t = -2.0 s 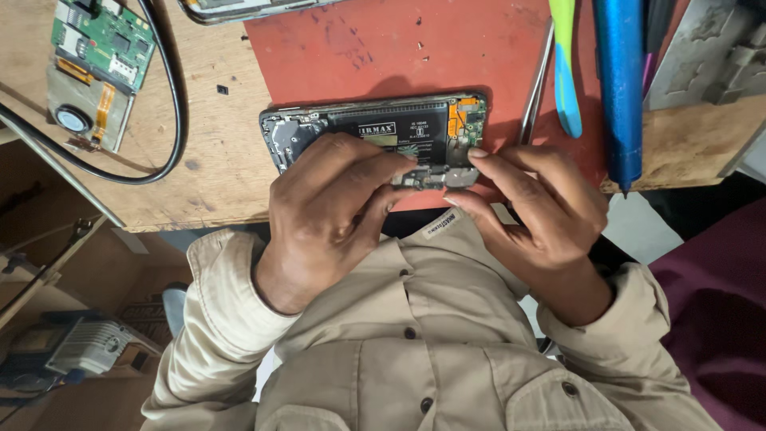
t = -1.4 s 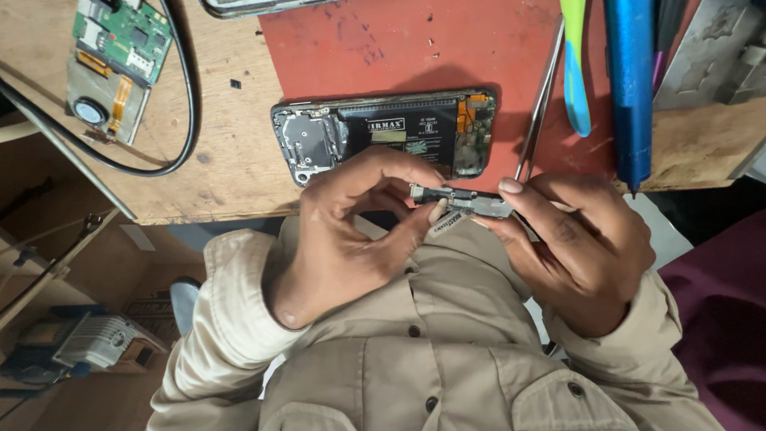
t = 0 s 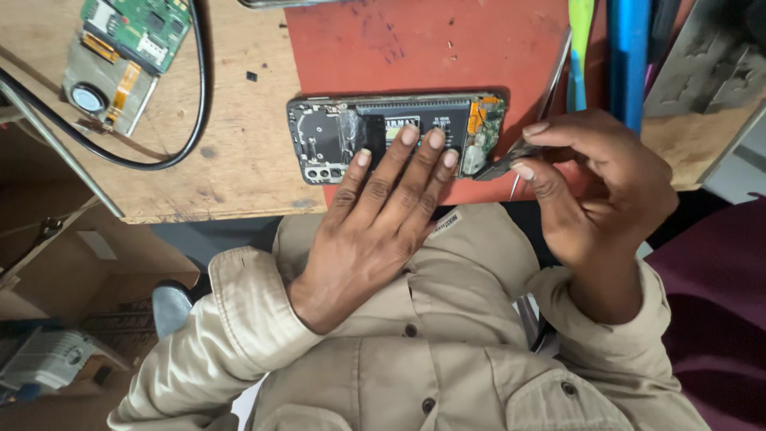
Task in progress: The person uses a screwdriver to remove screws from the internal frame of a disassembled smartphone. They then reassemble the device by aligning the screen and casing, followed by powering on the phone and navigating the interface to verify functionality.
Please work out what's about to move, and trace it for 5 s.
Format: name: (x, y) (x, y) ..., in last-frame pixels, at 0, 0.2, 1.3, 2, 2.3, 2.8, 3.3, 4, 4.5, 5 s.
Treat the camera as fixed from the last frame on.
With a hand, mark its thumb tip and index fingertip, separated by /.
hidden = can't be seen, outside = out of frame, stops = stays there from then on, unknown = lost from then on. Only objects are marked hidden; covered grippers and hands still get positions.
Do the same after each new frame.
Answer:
small grey phone speaker module: (505, 162) (498, 153) (483, 132) (479, 130) (471, 145) (476, 146) (483, 149) (484, 143) (480, 154) (485, 136)
black and purple precision screwdriver: (662, 34) (662, 34) (662, 34) (662, 34) (662, 34) (643, 34) (588, 109) (548, 81) (492, 70) (554, 136)
left hand: (431, 213)/(449, 151) (428, 211)/(450, 152) (425, 212)/(467, 156) (445, 209)/(456, 166) (440, 227)/(439, 183) (431, 222)/(430, 199) (434, 222)/(444, 180) (432, 219)/(439, 180) (434, 214)/(442, 178) (434, 211)/(432, 187)
right hand: (517, 156)/(550, 130) (498, 142)/(525, 122) (482, 137)/(494, 95) (495, 163)/(490, 127) (597, 128)/(618, 125) (594, 95)/(653, 60) (581, 114)/(586, 100) (522, 72)/(535, 71) (490, 68)/(502, 61) (517, 127)/(528, 133)

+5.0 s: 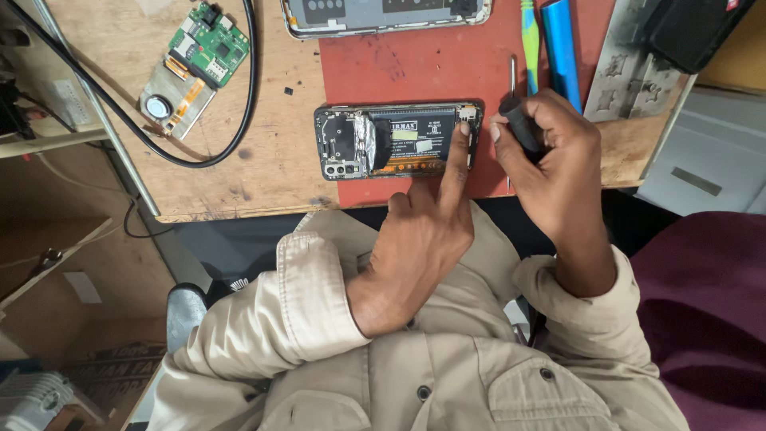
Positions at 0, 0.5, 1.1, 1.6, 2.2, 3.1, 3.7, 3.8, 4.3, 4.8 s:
black and purple precision screwdriver: (523, 128) (502, 132) (486, 108) (487, 112) (559, 95) (582, 94) (583, 96) (585, 97) (609, 93) (606, 113)
left hand: (432, 202)/(430, 182) (429, 215)/(429, 191) (424, 219)/(421, 195) (428, 217)/(423, 195) (420, 215)/(432, 176) (451, 125)/(449, 121) (454, 107)/(451, 98) (452, 88)/(444, 81) (463, 122)/(451, 111) (472, 122)/(459, 110)
right hand: (495, 126)/(504, 130) (483, 129)/(499, 125) (472, 106)/(488, 103) (473, 109)/(484, 106) (553, 100)/(641, 61) (568, 95)/(645, 66) (577, 97)/(659, 72) (579, 97)/(659, 69) (570, 95)/(755, 73) (556, 117)/(723, 87)

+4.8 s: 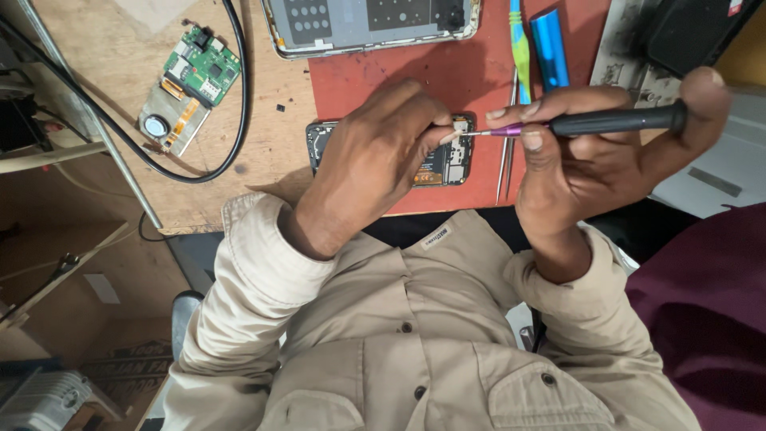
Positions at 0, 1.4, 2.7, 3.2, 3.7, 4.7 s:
black and purple precision screwdriver: (577, 123) (493, 128) hidden (476, 133) stops
left hand: (451, 134)/(437, 123) (421, 132)/(437, 109) (440, 208)/(462, 159) (438, 213)/(462, 163) (435, 214)/(457, 164) (431, 211)/(458, 162)
right hand: (535, 125)/(691, 96) (495, 129)/(520, 113) (474, 123)/(473, 104) (469, 131)/(502, 96) (456, 135)/(483, 117) (478, 127)/(488, 118)

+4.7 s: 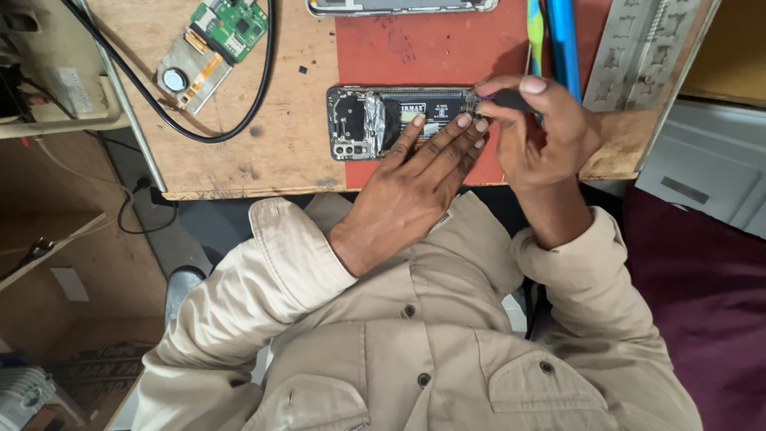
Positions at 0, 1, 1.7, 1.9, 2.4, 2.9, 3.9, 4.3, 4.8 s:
black and purple precision screwdriver: (509, 98) (606, 119) (588, 132) (582, 136) (579, 137) (559, 141) (519, 166) (510, 168) (518, 175)
left hand: (445, 186)/(475, 137) (436, 87)/(440, 73) (468, 134)/(457, 119) (480, 142)/(469, 129) (488, 142)/(477, 126) (473, 135)/(475, 117) (452, 154)/(474, 138) (454, 153)/(475, 140) (412, 58)/(416, 46)
right hand: (503, 96)/(520, 78) (569, 116)/(693, 89) (547, 129)/(667, 106) (537, 134)/(661, 110) (534, 133)/(655, 105) (535, 141)/(608, 117) (510, 165)/(541, 160) (511, 160)/(530, 164) (488, 173)/(535, 156)

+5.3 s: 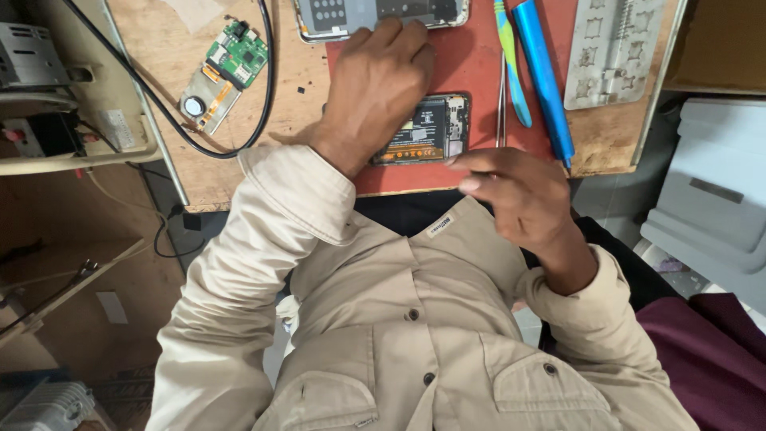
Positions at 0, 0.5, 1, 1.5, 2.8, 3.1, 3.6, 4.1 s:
black and purple precision screwdriver: (481, 175) (494, 156) (478, 169) (477, 160) (542, 105) (541, 106) (511, 113) (495, 116)
left hand: (417, 72)/(417, 62) (418, 93)/(413, 80) (426, 120)/(421, 112) (425, 120)/(417, 111) (456, 117)/(443, 104) (456, 120)/(442, 104) (452, 126)/(449, 108) (428, 129)/(449, 109)
right hand: (484, 182)/(476, 180) (465, 156)/(506, 136) (491, 171)/(479, 172) (471, 157)/(485, 156) (509, 102)/(608, 71) (508, 107)/(603, 73) (510, 117)/(547, 86) (499, 115)/(513, 86)

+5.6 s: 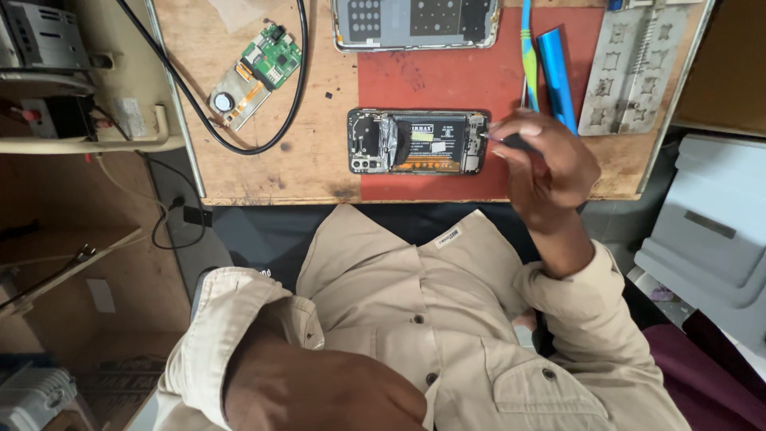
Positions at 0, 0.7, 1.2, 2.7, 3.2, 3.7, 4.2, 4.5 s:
black and purple precision screwdriver: (512, 140) (506, 138) (495, 149) (482, 146) (503, 139) (511, 143) (506, 143) (510, 137)
left hand: outside outside (351, 107)/(347, 84) (408, 185)/(417, 104) (409, 184)/(417, 106) (378, 16)/outside unknown
right hand: (501, 138)/(525, 121) (497, 135)/(514, 122) (501, 137)/(507, 127) (500, 138)/(500, 136) (503, 136)/(520, 125) (506, 138)/(527, 127) (509, 135)/(525, 132) (507, 132)/(529, 122)

